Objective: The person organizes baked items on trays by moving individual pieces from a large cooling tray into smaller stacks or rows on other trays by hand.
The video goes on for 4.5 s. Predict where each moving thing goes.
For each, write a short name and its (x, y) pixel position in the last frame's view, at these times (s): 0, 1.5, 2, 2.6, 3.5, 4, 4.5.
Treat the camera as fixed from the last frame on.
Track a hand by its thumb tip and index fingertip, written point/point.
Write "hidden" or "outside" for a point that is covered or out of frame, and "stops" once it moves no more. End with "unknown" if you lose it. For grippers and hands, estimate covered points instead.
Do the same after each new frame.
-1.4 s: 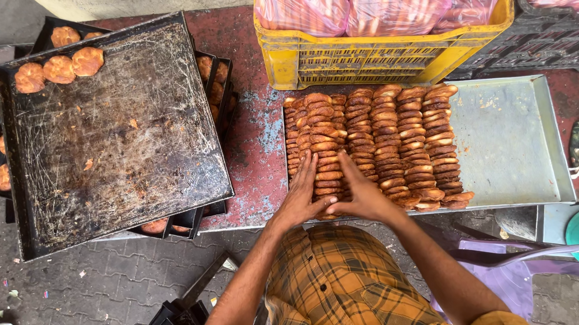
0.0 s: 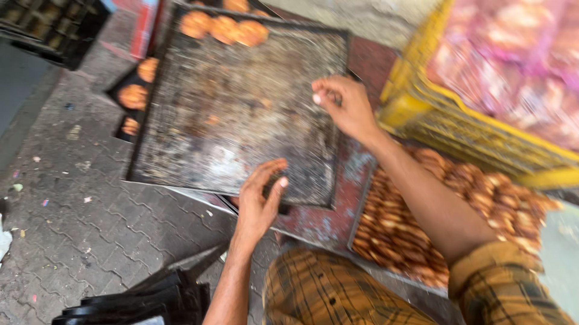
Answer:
round golden biscuit: (224, 29) (369, 143) (448, 256) (405, 247) (400, 242) (394, 242) (394, 241)
left hand: (286, 181)/(283, 165) (283, 179)/(281, 171) (390, 236)/(381, 233) (385, 233)/(381, 225) (395, 259)/(383, 237) (395, 258)/(383, 233) (395, 255)/(384, 227)
right hand: (317, 99)/(316, 88) (374, 146)/(386, 127) (441, 256)/(445, 248) (412, 255)/(410, 244) (408, 254)/(414, 253) (404, 252)/(403, 250) (401, 264)/(399, 246)

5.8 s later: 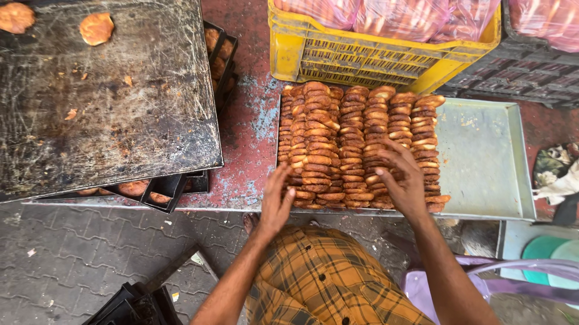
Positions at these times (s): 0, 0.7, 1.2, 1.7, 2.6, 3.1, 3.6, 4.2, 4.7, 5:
round golden biscuit: (14, 17) (14, 17) (14, 17) (55, 28) (237, 64) (360, 92) (351, 89) (348, 88) (349, 85) hidden
round golden biscuit: (96, 29) (96, 29) (96, 29) (137, 54) (238, 77) (359, 101) (351, 98) (347, 97) (347, 115) (347, 115)
left hand: (292, 189)/(288, 167) (265, 192)/(263, 175) (81, 125)/(78, 116) (58, 37)/(37, 14) (215, 66)/(241, 67) (347, 94)/(351, 78) (347, 96)/(339, 82) (344, 101)/(337, 80) (327, 96)/(317, 75) (219, 182)/(222, 172)
right hand: (376, 169)/(376, 155) (357, 149)/(357, 136) (190, 90)/(182, 71) (150, 71)/(134, 43) (247, 99)/(249, 63) (359, 111)/(355, 89) (351, 106)/(362, 85) (347, 110)/(359, 93) (377, 93)/(380, 88) (301, 128)/(298, 118)

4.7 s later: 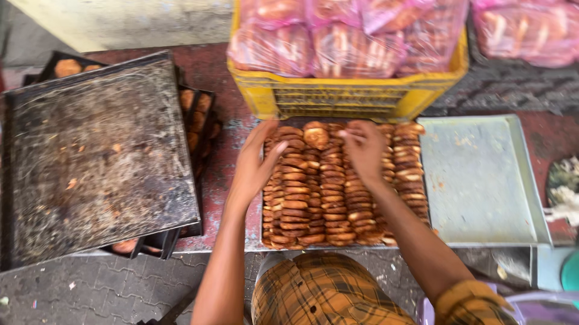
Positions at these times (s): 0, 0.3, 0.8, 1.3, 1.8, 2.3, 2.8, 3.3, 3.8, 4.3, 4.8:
worn metal baking tray: (98, 158) (98, 158) (105, 181) (14, 306) outside outside outside outside outside hidden hidden
stack of browned biscuits: hidden hidden hidden hidden hidden hidden (116, 255) (129, 242) (131, 244) (108, 235) (110, 224)
left hand: (281, 147)/(272, 127) (186, 237)/(191, 225) (80, 280)/(76, 272) outside outside outside (111, 275)/(100, 264) (135, 267)/(119, 256) (127, 265)/(104, 251) (106, 257)/(90, 238) (116, 263)/(98, 240)
right hand: (344, 132)/(346, 127) (261, 179)/(260, 168) (221, 186)/(240, 173) (192, 207)/(190, 203) outside/(117, 318) outside/(125, 321) (130, 240)/(123, 228) (142, 241)/(137, 225) (155, 240)/(137, 216) (130, 234)/(108, 216) (121, 219)/(101, 187)

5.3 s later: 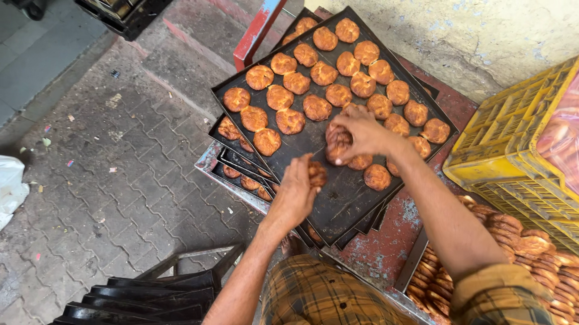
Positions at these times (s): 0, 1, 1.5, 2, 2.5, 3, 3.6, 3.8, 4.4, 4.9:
stack of browned biscuits: (329, 158) (324, 179) (364, 188) (519, 286) (490, 256) (488, 254) (486, 250) (490, 252) stops
left hand: (314, 187)/(309, 156) (307, 148)/(323, 154) (355, 162)/(362, 159) (521, 255)/(525, 247) (503, 227)/(505, 218) (522, 229)/(513, 220) (520, 225)/(506, 211) (521, 238)/(526, 220) (505, 271)/(504, 263) (507, 273)/(508, 264)
right hand: (341, 166)/(333, 131) (313, 212)/(334, 154) (346, 222)/(373, 165) (508, 312)/(528, 255) (471, 277)/(512, 247) (470, 274)/(512, 247) (466, 273)/(509, 250) (470, 269)/(499, 255) (474, 274)/(490, 264) (478, 272)/(485, 275)

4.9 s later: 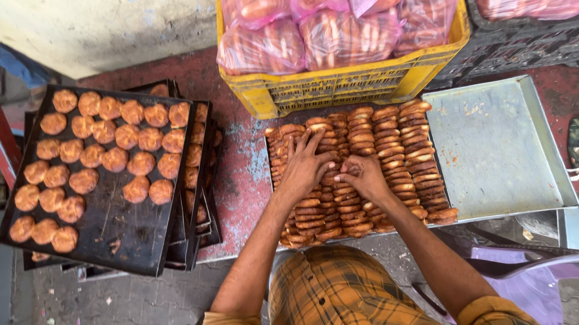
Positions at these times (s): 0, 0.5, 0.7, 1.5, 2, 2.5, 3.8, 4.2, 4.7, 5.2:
stack of browned biscuits: (327, 153) (303, 143) stops
stack of browned biscuits: hidden hidden hidden (60, 231) (87, 224) (75, 222) (54, 216) (39, 213) (90, 205) (91, 218)
left hand: (332, 165)/(333, 156) (332, 165)/(333, 156) (306, 171)/(305, 157) (71, 250)/(57, 245) (100, 245)/(78, 242) (69, 243)/(62, 230) (59, 241)/(44, 234) (71, 239)/(50, 227) (89, 221)/(91, 212) (81, 235)/(82, 225)
right hand: (336, 175)/(343, 172) (339, 180)/(344, 168) (344, 168)/(350, 159) (76, 223)/(67, 207) (99, 222)/(94, 207) (101, 212)/(93, 195) (82, 205)/(65, 187) (48, 214)/(27, 189) (86, 191)/(94, 174) (88, 185)/(108, 180)

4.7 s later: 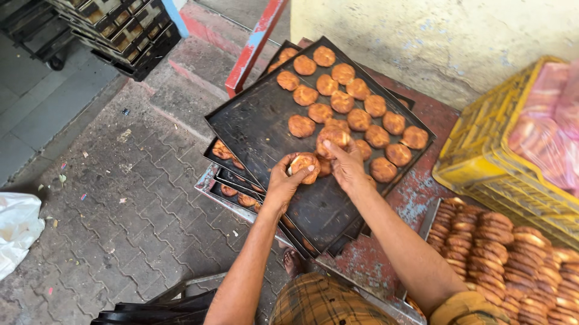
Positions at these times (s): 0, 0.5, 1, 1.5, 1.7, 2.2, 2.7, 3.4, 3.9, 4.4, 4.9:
stack of browned biscuits: (319, 153) (315, 165) (310, 184) (314, 182) (315, 178) (371, 195) (512, 321) (475, 320) outside (479, 324) outside
left hand: (312, 166)/(305, 155) (303, 173)/(298, 161) (311, 175)/(302, 157) (301, 147)/(310, 152) (308, 151)/(312, 150) (365, 163)/(362, 161) (515, 286)/(513, 275) (478, 294)/(482, 277) outside/(484, 319) (455, 323)/(488, 323) (450, 311)/(484, 323)
right hand: (327, 142)/(332, 130) (342, 143)/(333, 141) (312, 220)/(315, 179) (304, 219)/(322, 155) (304, 212)/(319, 157) (350, 231)/(373, 175) outside/(516, 298) outside/(474, 314) outside/(469, 324) outside/(470, 322) outside

